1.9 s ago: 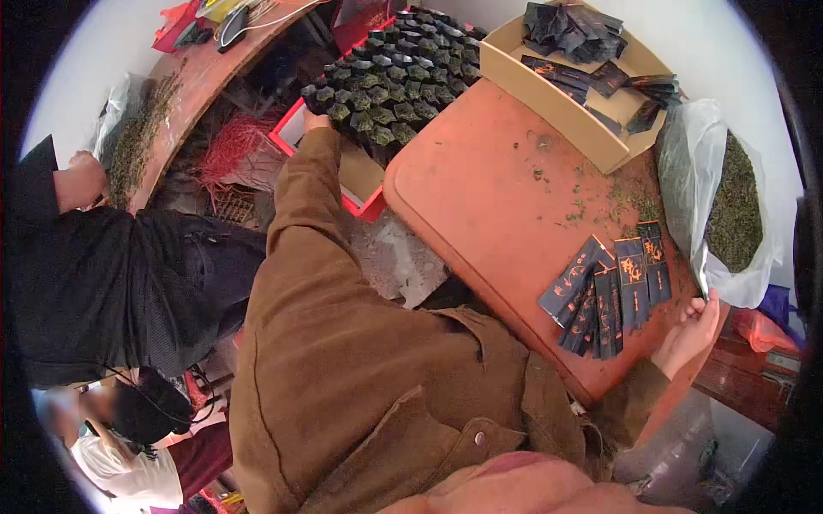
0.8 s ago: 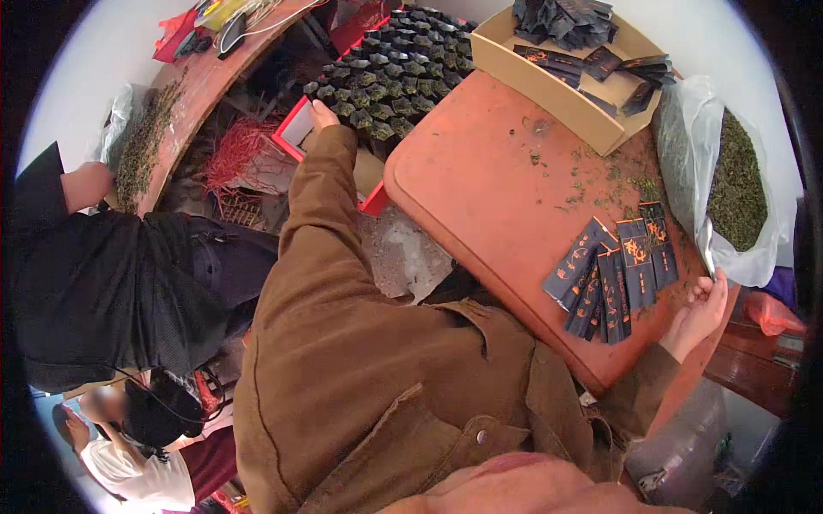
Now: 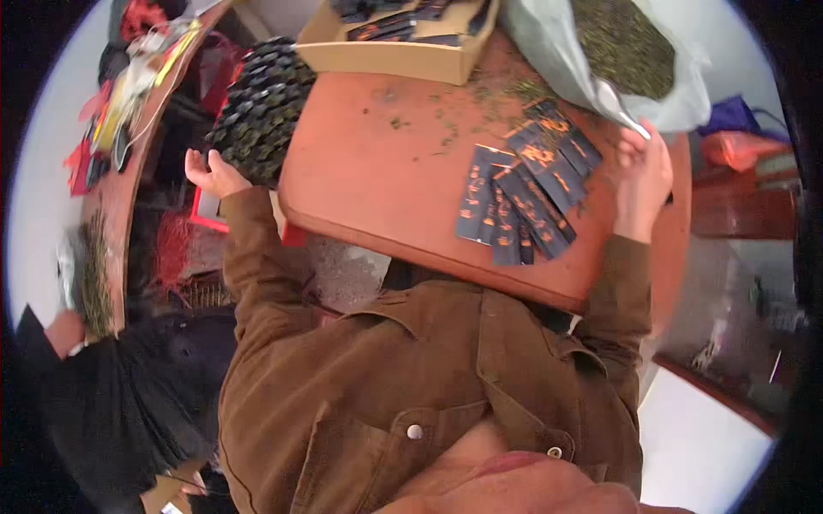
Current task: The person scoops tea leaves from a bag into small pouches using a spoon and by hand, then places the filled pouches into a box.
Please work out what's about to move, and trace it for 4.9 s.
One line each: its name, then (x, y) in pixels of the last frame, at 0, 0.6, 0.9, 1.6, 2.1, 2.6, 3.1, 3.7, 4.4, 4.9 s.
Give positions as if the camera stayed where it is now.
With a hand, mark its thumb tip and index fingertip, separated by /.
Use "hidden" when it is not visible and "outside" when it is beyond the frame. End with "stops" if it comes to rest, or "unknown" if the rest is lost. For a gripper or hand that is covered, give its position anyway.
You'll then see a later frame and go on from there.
metal spoon: (620, 112) (627, 111) (628, 111) (623, 116) (588, 121) (609, 120) (632, 106) (617, 98) (622, 98) (613, 89)
black tea pouch with orange print: (566, 135) (572, 148) (563, 141) (519, 87) (522, 100) (545, 102) (544, 96) (551, 93) (544, 95) (542, 89)
left hand: (211, 149)/(191, 151) (558, 159)/(589, 138) (559, 148)/(590, 128) (531, 108)/(537, 66) (536, 119)/(548, 80) (561, 124)/(569, 85) (553, 116)/(553, 83) (550, 113)/(541, 72) (548, 112)/(542, 79) (547, 106)/(534, 69)
right hand: (654, 137)/(642, 121) (664, 140)/(650, 123) (667, 140)/(652, 124) (665, 148)/(649, 130) (636, 136)/(615, 123) (647, 137)/(628, 121) (679, 134)/(662, 117) (660, 110)/(648, 97) (676, 111)/(658, 101) (636, 68)/(626, 69)

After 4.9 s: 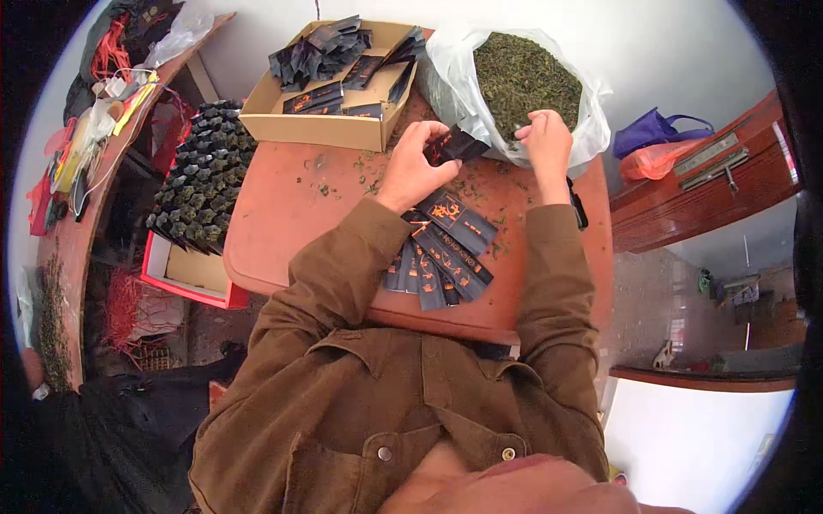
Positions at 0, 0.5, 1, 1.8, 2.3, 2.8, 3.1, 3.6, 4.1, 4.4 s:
metal spoon: (519, 136) (538, 124) (513, 136) (525, 130) (531, 128) (545, 124) (514, 131) (544, 126) (515, 133) (536, 131)
right hand: (539, 113)/(531, 116) (564, 120)/(552, 118) (550, 119)/(534, 121) (559, 116)/(559, 114) (552, 116)/(540, 116) (574, 115)/(559, 113) (547, 115)/(532, 116) (577, 109)/(566, 112) (537, 122)/(525, 124) (564, 126)/(550, 123)

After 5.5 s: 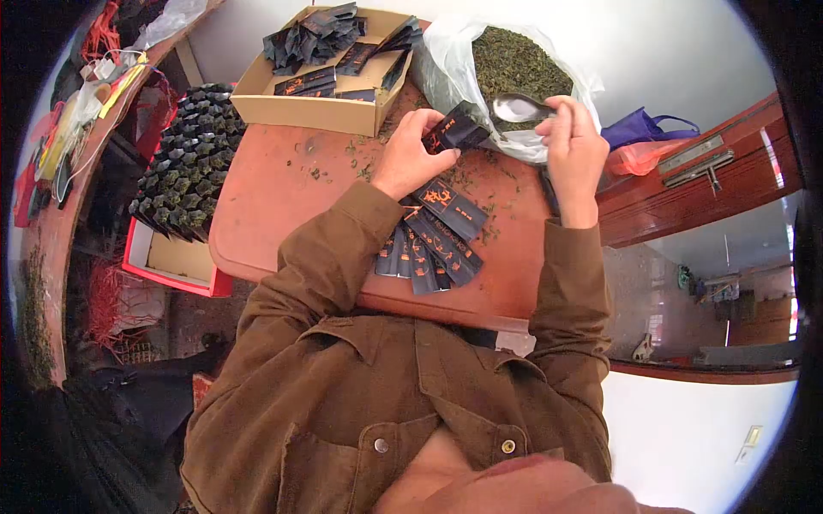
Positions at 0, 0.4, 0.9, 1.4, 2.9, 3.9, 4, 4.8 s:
metal spoon: (526, 109) (528, 122) (527, 120) (494, 128) (535, 164) (520, 169) stops
black tea pouch with orange print: (454, 131) (457, 131) (455, 130) (456, 128) (139, 230) (145, 224) stops
left hand: (453, 152)/(439, 122) (455, 152)/(441, 119) (455, 152)/(439, 117) (455, 153)/(439, 115) (152, 230)/(128, 238) (152, 225)/(143, 225) (152, 225)/(143, 225) (152, 231)/(141, 236)
right hand: (560, 108)/(551, 102) (551, 114)/(549, 114) (558, 122)/(547, 117) (512, 134)/(506, 119) (564, 172)/(554, 171) (550, 169)/(539, 168) stops

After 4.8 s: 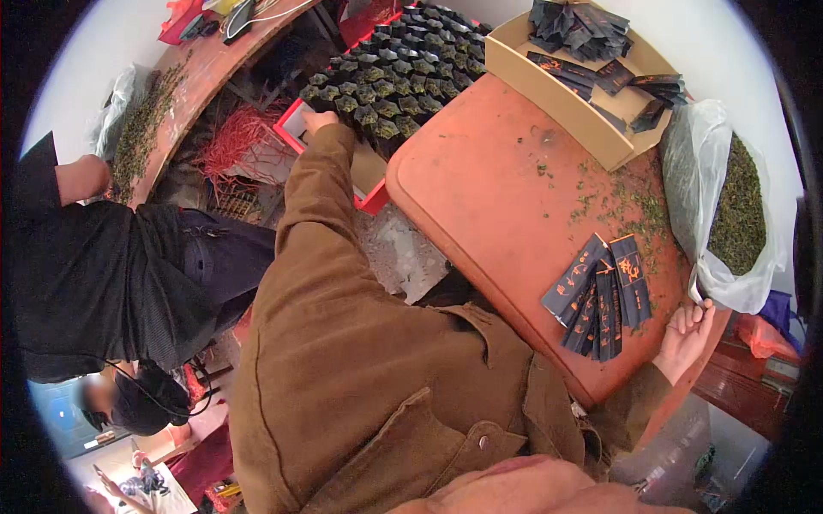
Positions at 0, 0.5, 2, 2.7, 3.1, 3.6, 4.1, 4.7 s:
metal spoon: (694, 287) (695, 289) (698, 301) (691, 297) (688, 295) (715, 293) (721, 267) (719, 239)
black tea pouch with orange print: (630, 279) (630, 279) (655, 244) (653, 256) (650, 251) (654, 231) (657, 215) (657, 217)
left hand: (323, 109)/(308, 108) (336, 116)/(310, 103) (652, 265)/(685, 245) (650, 270)/(677, 250) (655, 275)/(676, 251) (655, 251)/(671, 226) (659, 237)/(671, 205) (661, 238)/(673, 204)
right hand: (713, 307)/(707, 301) (709, 303)/(706, 302) (715, 320)/(706, 306) (715, 312)/(704, 299) (702, 314)/(694, 299) (728, 334)/(725, 316) (747, 278)/(736, 274) (738, 257)/(731, 246)

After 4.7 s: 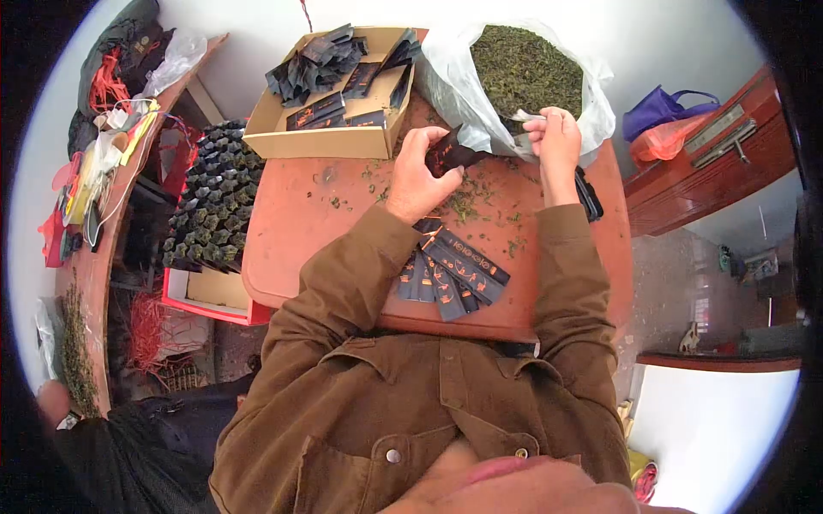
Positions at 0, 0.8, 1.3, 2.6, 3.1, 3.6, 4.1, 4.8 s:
metal spoon: (523, 117) (498, 139) (532, 121) (492, 136) (532, 136) (518, 121) (541, 115) (524, 106)
right hand: (553, 111)/(540, 110) (520, 124)/(513, 125) (557, 101)/(548, 108) (506, 122)/(501, 121) (553, 102)/(549, 119) (547, 106)/(535, 109) (576, 105)/(561, 110) (552, 102)/(544, 105)

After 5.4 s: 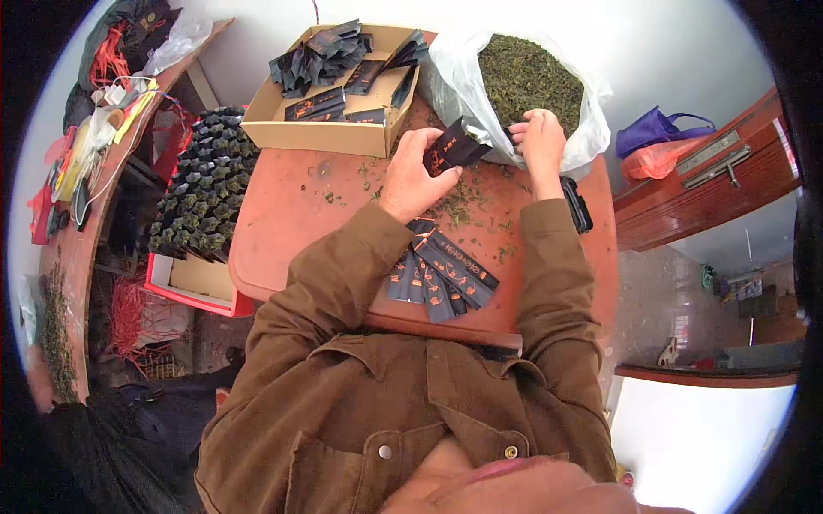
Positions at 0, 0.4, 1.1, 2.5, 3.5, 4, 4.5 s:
metal spoon: (516, 135) (544, 126) (487, 131) (511, 196) stops
black tea pouch with orange print: (454, 148) (453, 148) (454, 144) (219, 173) (160, 258) stops
left hand: (455, 171)/(438, 137) (456, 170)/(437, 135) (453, 168)/(433, 133) (247, 186)/(218, 176) (166, 254)/(151, 263) (166, 255)/(150, 261) (168, 256)/(159, 256)
right hand: (538, 112)/(525, 116) (568, 118)/(554, 119) (507, 122)/(502, 124) (528, 179)/(526, 180) (546, 185)/(539, 192) stops

